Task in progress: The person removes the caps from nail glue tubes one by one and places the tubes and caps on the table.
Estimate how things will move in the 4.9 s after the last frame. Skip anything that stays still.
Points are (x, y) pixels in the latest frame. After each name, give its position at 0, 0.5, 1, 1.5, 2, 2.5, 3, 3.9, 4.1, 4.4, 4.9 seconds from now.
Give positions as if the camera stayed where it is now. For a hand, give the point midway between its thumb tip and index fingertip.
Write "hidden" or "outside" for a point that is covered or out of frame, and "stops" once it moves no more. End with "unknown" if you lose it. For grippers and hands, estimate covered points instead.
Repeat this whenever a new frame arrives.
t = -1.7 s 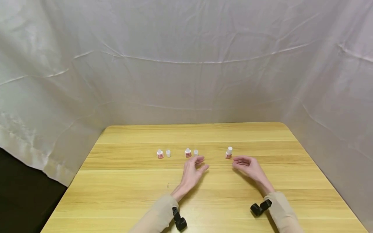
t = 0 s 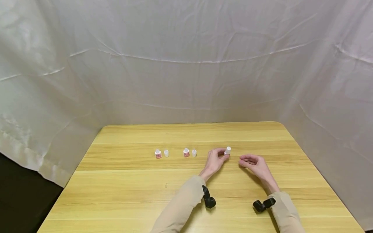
small nail glue bottle with pink label and white cap: (227, 151) (224, 153) (219, 156) (215, 159) (212, 162) (205, 163) (203, 164) stops
left hand: (230, 153) (227, 155) (222, 158) (219, 162) (215, 166) (209, 167) (206, 167) stops
right hand: (241, 160) (240, 159) (235, 158) (227, 158) (218, 159) (210, 163) (205, 162) stops

